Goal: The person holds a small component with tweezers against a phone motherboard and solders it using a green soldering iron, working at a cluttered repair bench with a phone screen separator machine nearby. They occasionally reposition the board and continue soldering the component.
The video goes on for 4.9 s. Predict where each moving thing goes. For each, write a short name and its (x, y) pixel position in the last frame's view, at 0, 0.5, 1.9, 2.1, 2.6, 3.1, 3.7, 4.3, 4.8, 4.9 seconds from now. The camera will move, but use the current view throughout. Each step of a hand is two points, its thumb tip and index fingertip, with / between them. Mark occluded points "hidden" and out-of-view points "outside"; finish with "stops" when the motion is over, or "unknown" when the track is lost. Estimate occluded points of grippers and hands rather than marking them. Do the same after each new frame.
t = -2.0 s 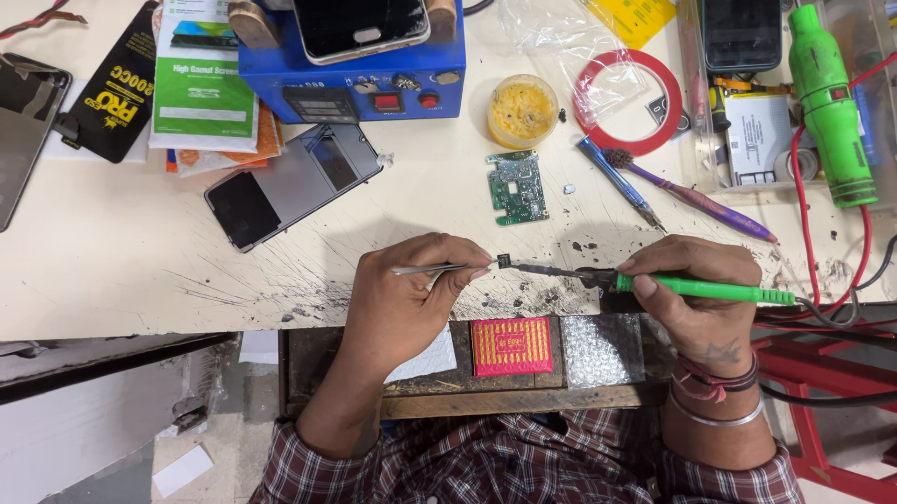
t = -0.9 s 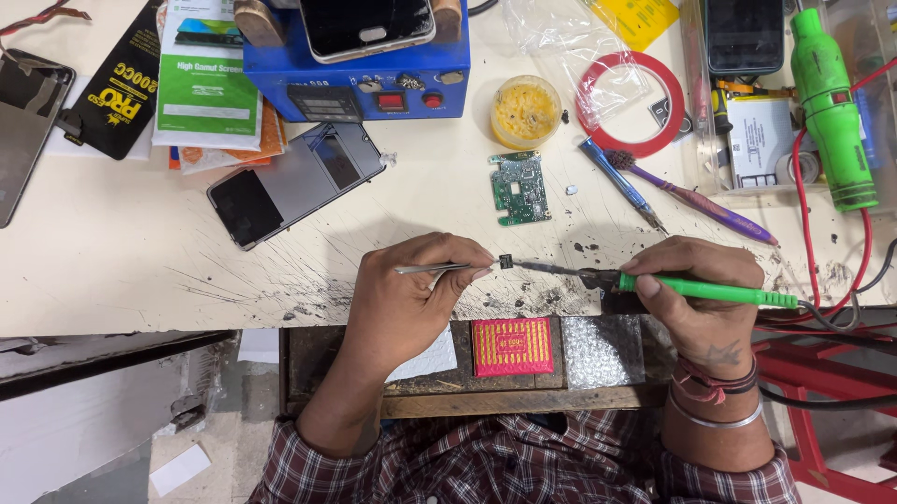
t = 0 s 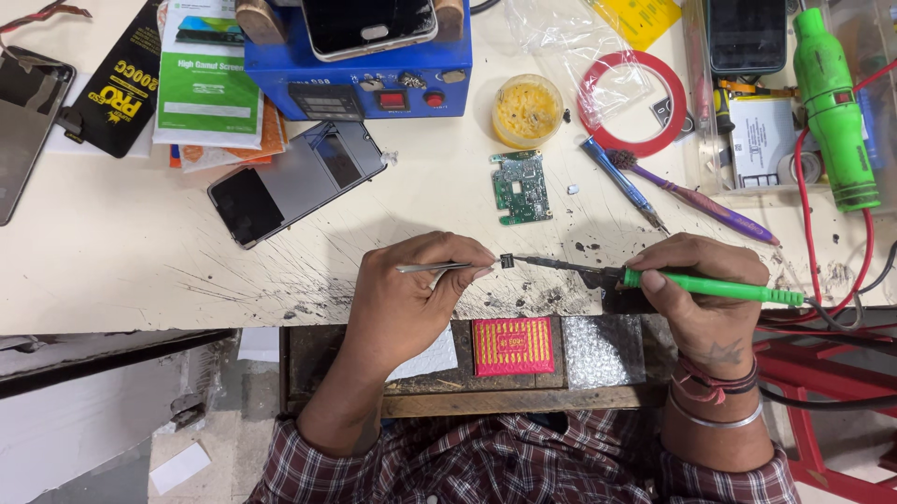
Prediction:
right hand: (650, 275)/(643, 267) (648, 275)/(641, 268) (652, 274)/(645, 269) (653, 273)/(645, 266) (639, 276)/(633, 265) (641, 282)/(639, 273) (639, 283)/(636, 272) stops

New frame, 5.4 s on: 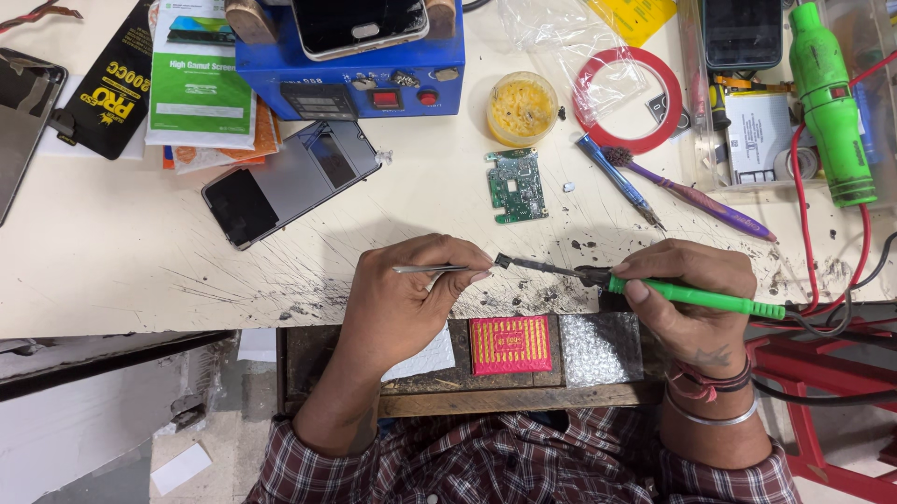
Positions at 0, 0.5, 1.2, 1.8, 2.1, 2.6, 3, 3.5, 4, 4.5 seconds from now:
green soldering iron: (646, 288) (665, 289) (656, 286) (652, 290) (649, 292) (649, 287) (649, 287) (649, 287) (654, 269) (656, 261)
metal tweezers: (443, 269) (435, 263) (433, 264) (445, 269) (445, 269) (447, 267) (447, 266) (445, 266) (418, 199) (412, 255)
white-framed smartphone: (360, 21) (360, 21) (360, 21) (360, 21) (360, 21) (360, 21) (360, 21) (360, 21) (360, 21) outside
left hand: (480, 272)/(480, 262) (477, 265)/(475, 255) (475, 265)/(474, 256) (479, 270)/(480, 260) (480, 270)/(480, 260) (481, 268)/(479, 261) (483, 269)/(480, 261) (479, 270)/(480, 261) (429, 239)/(410, 202) (394, 71)/outside
right hand: (630, 280)/(629, 269) (651, 278)/(648, 271) (642, 276)/(641, 267) (635, 278)/(633, 269) (634, 278)/(633, 269) (634, 276)/(632, 267) (634, 276)/(633, 266) (634, 276)/(633, 267) (650, 262)/(645, 251) (646, 254)/(637, 244)

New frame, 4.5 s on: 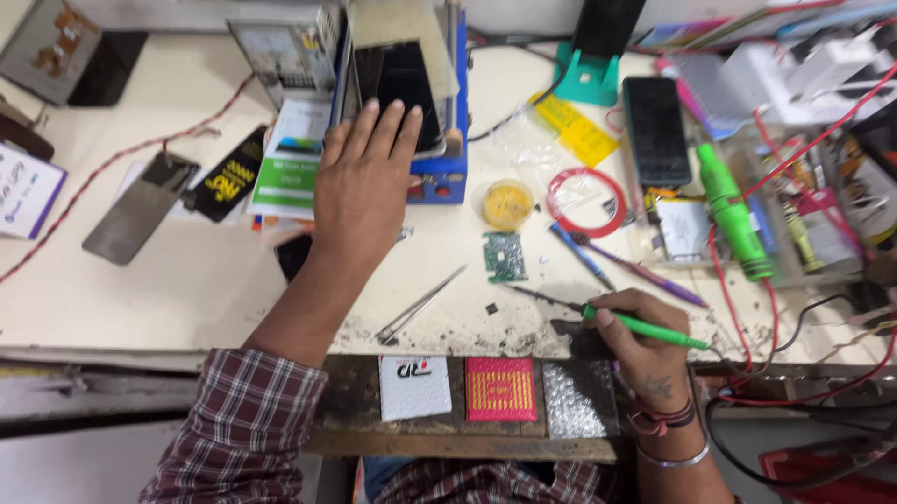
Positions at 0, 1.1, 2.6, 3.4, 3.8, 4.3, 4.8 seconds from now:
green soldering iron: (610, 318) (604, 308) (609, 333) (608, 342) stops
metal tweezers: (422, 302) (422, 302) (441, 283) (448, 287) (443, 286) (444, 289) (451, 291)
white-framed smartphone: (397, 95) outside hidden hidden hidden hidden hidden
left hand: (420, 175)/(415, 116) outside (461, 293)/(457, 282) (472, 298)/(458, 285) (467, 297)/(456, 286) (468, 298)/(456, 289) (477, 300)/(461, 291)
right hand: (601, 312)/(595, 305) (593, 304)/(588, 294) (600, 323)/(600, 317) (597, 331)/(597, 325) stops

